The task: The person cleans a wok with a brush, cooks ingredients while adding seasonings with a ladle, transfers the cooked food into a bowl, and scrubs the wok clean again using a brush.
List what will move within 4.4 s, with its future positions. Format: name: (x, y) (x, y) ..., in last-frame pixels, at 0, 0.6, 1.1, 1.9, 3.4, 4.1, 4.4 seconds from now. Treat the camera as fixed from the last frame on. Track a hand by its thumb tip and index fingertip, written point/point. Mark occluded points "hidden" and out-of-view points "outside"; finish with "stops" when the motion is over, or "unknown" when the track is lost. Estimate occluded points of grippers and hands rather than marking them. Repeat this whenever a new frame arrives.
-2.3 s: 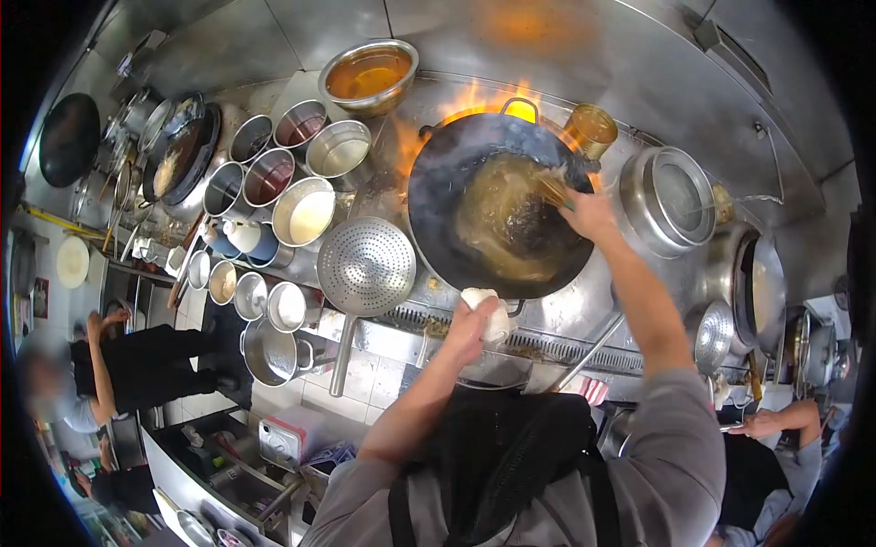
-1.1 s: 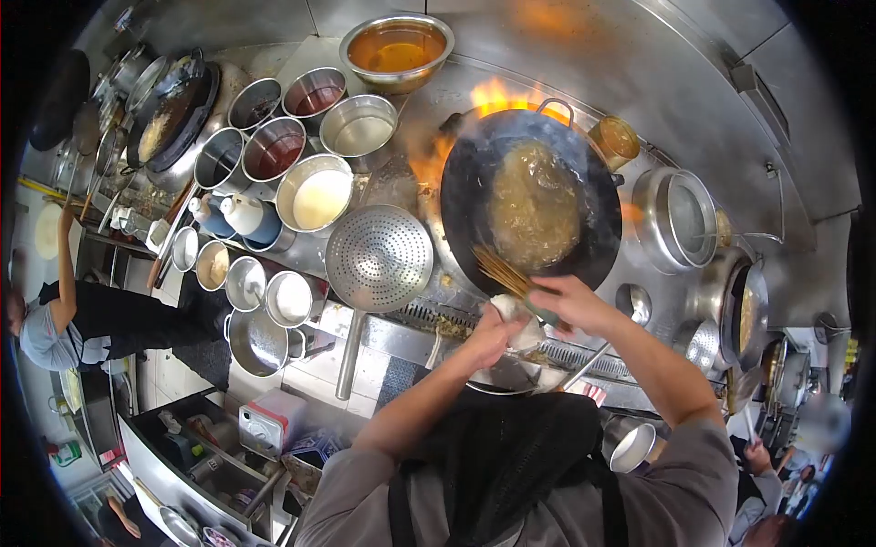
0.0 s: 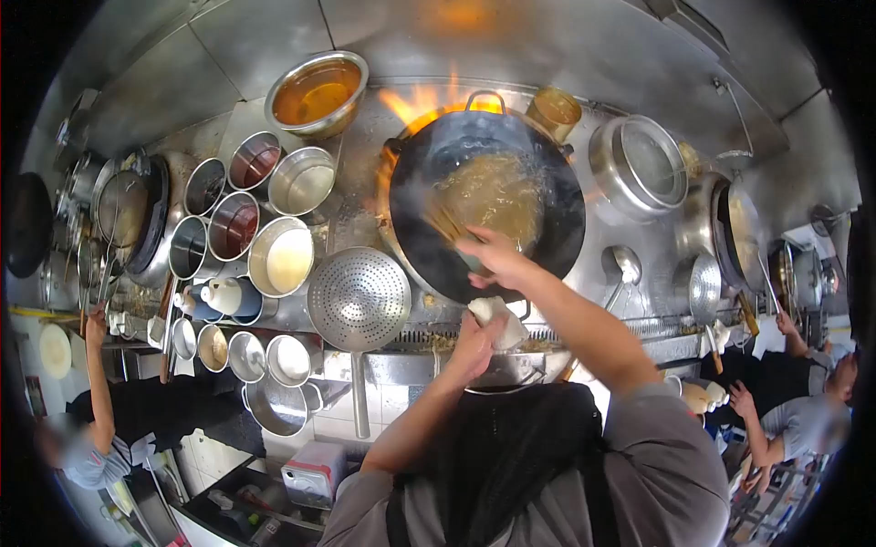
black wok: (487, 205) (489, 206) (489, 207) (491, 210) (497, 216) (541, 206) (586, 209)
bamboo wok brush: (454, 235) (502, 236) (452, 217) (512, 272) (649, 308) (575, 234) (632, 259)
white cloth: (498, 320) (500, 321) (498, 320) (504, 324) (500, 326) (548, 348) (544, 339)
left hand: (501, 315)/(496, 301) (498, 310)/(494, 302) (497, 311)/(495, 301) (500, 317)/(498, 306) (506, 314)/(502, 305) (557, 339)/(539, 330) (552, 342)/(537, 317)
right hand: (460, 239)/(464, 230) (524, 261)/(527, 238) (477, 250)/(476, 225) (553, 291)/(540, 266) (642, 344)/(666, 324) (614, 265)/(592, 245) (662, 279)/(639, 252)

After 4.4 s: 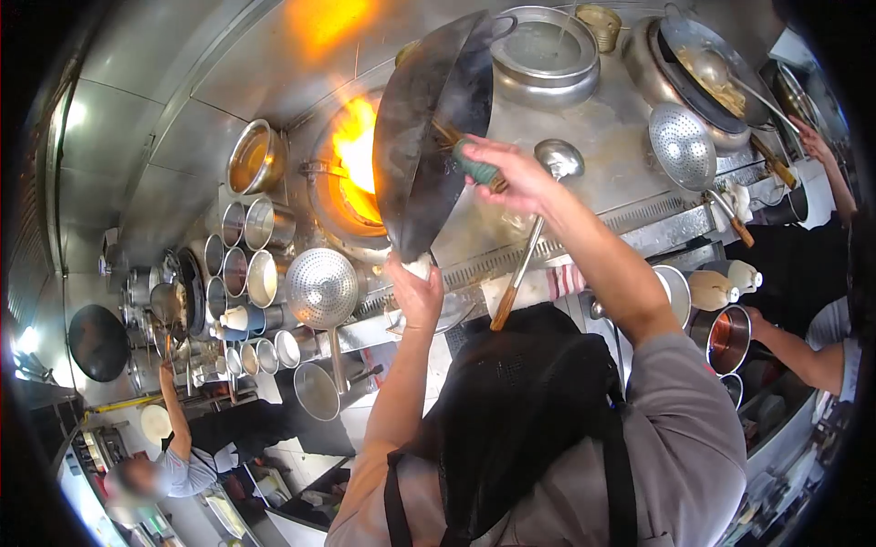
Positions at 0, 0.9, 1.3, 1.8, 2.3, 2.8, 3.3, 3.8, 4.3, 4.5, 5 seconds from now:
black wok: (431, 134) (373, 173) stops
bamboo wok brush: (465, 155) (481, 238) (482, 255) stops
white cloth: (415, 268) (390, 268) (351, 330) (364, 330) (363, 326) (372, 329) stops
long steel ladle with wooden grip: (534, 232) (534, 232) (534, 232) (531, 231) (529, 230) (526, 228) (532, 183) (240, 188) (268, 189) (360, 181) (359, 272)
left hand: (429, 269)/(391, 251) (375, 247)/(387, 252) (352, 334)/(350, 322) (375, 334)/(359, 339) (375, 331)/(359, 337) (374, 331)/(355, 323) (359, 362)/(328, 365) (341, 375)/(331, 370) (329, 376)/(322, 371) (346, 405)/(338, 400) outside
right hand: (455, 158)/(453, 145) (474, 262)/(491, 240) (531, 247)/(541, 218) (474, 244)/(469, 210) (493, 237)/(495, 200) (524, 252)/(547, 221) (536, 203)/(543, 178) (262, 206)/(264, 180) (296, 209)/(292, 186) (424, 217)/(414, 189) (391, 331)/(378, 315)

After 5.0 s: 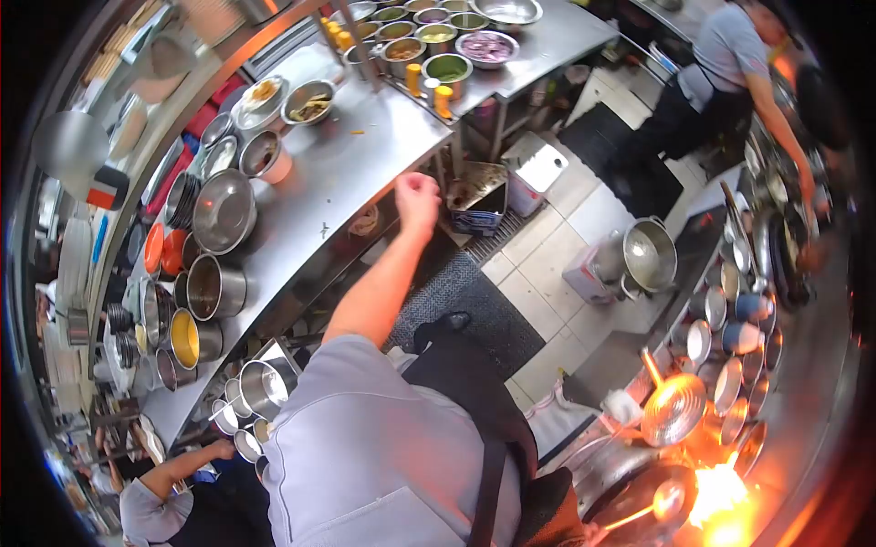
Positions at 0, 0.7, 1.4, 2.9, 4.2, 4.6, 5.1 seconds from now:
long steel ladle with wooden grip: (634, 517) (637, 504) (611, 543) outside (623, 542) outside outside
small steel bowl: (260, 153) (267, 144) (672, 376) (684, 483) (674, 424) stops
left hand: (430, 178)/(423, 177) (259, 147)/(262, 156) (668, 384)/(673, 377) (684, 481)/(688, 479) (671, 442)/(682, 434) (642, 495)/(651, 495) (600, 507)/(620, 513)
right hand: (606, 461)/(619, 458) (607, 471)/(617, 468) (586, 533)/(586, 539) outside outside outside outside

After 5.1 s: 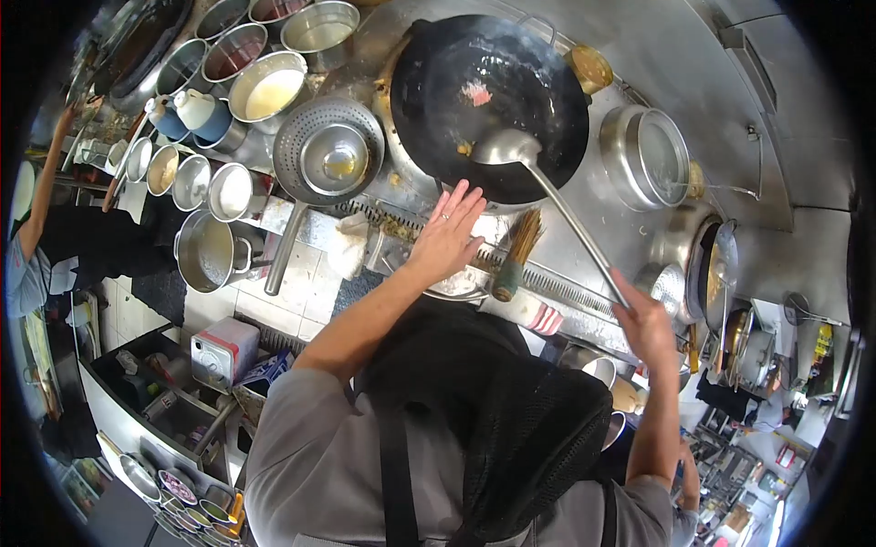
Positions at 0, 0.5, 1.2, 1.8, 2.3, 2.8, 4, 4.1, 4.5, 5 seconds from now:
long steel ladle with wooden grip: (563, 209) (527, 130) (544, 150) (535, 175) (522, 165) (532, 154) (536, 153) (535, 161) (541, 176) (532, 167)
right hand: (615, 311)/(616, 270) (548, 213)/(552, 182) (565, 227)/(572, 199) (550, 238)/(551, 221) (531, 226)/(535, 209) (539, 231)/(549, 209) (548, 227)/(557, 198) (554, 242)/(562, 212) (559, 236)/(555, 216) (549, 224)/(546, 204)

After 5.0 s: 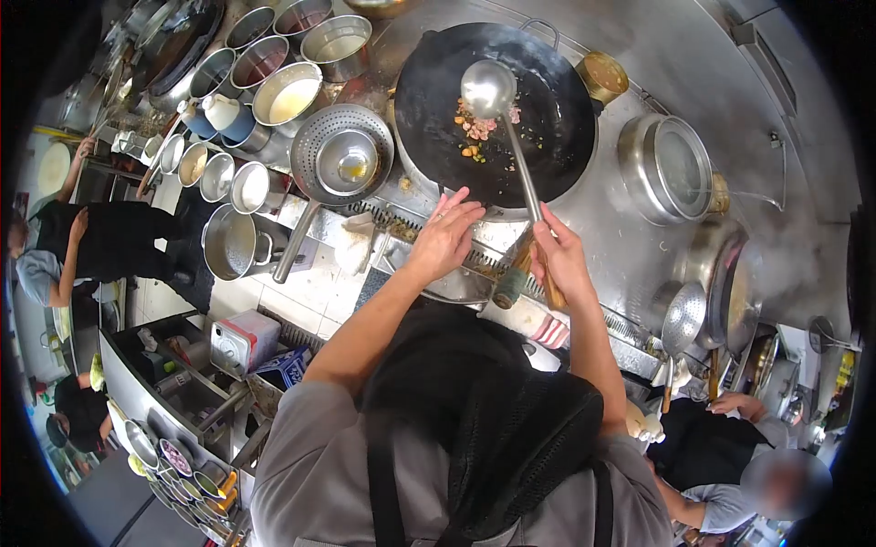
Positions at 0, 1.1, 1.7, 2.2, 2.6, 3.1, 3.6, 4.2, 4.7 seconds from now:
long steel ladle with wooden grip: (523, 168) (556, 205) (551, 203) (555, 201) (473, 90) (300, 29) (301, 18) (506, 120) (593, 248)
left hand: (465, 233)/(482, 211) (460, 233)/(478, 211) (463, 234)/(480, 213) (461, 232)/(479, 211) (457, 233)/(476, 205) (397, 242)/(399, 214) (373, 256)/(372, 228) (471, 250)/(479, 210) (487, 254)/(492, 218)
right hand: (538, 224)/(540, 206) (606, 292)/(602, 258) (582, 279)/(584, 246) (595, 289)/(598, 254) (492, 173)/(501, 140) (312, 43)/(316, 40) (314, 32)/(324, 28) (539, 202)/(543, 166) (640, 331)/(634, 294)

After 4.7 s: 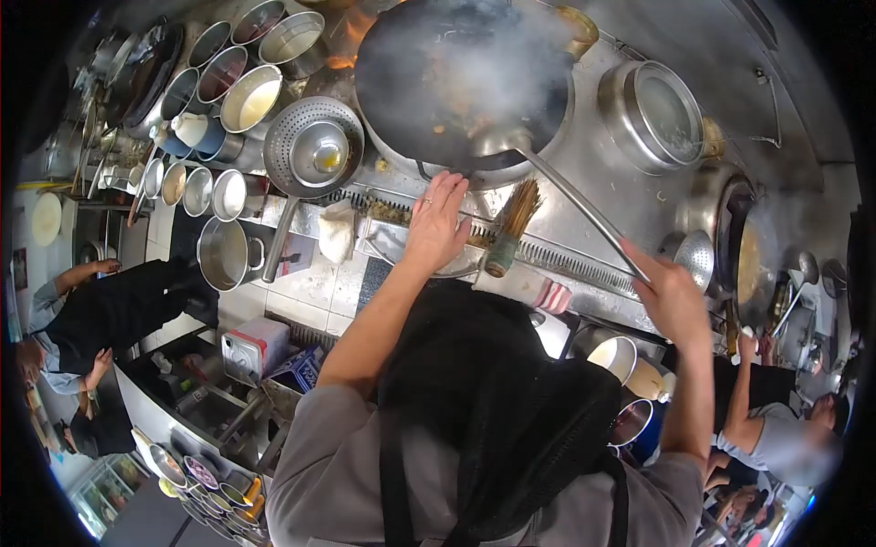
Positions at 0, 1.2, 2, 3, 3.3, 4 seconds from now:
long steel ladle with wooden grip: (575, 198) (459, 135) (469, 143) (481, 118) (477, 113) (497, 180)
left hand: (466, 221)/(465, 183) (440, 229)/(450, 195) stops
right hand: (640, 283)/(627, 243) (478, 190)/(485, 165) (489, 203)/(495, 180) (496, 174)/(505, 153) (487, 176)/(500, 153) (543, 282)/(539, 234)

